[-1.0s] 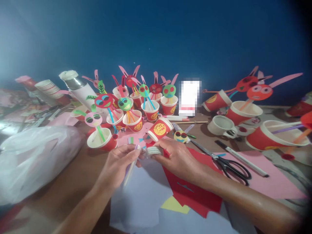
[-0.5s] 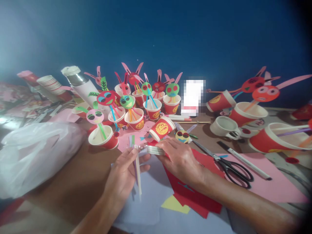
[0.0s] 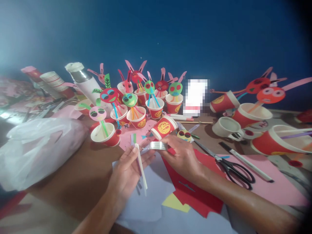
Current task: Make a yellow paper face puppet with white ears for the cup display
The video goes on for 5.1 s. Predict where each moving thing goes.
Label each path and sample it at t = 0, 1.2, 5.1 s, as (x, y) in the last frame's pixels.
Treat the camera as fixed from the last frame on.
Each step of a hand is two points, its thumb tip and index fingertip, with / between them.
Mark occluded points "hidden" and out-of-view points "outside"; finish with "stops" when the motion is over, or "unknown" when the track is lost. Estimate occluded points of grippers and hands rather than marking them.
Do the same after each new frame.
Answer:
white straw: (141, 167) (134, 167) (133, 166)
left hand: (138, 148)/(139, 147) (131, 149)/(131, 149) (132, 147)/(135, 145)
right hand: (158, 147)/(159, 148) (156, 152)/(151, 140) (238, 163)/(232, 153)

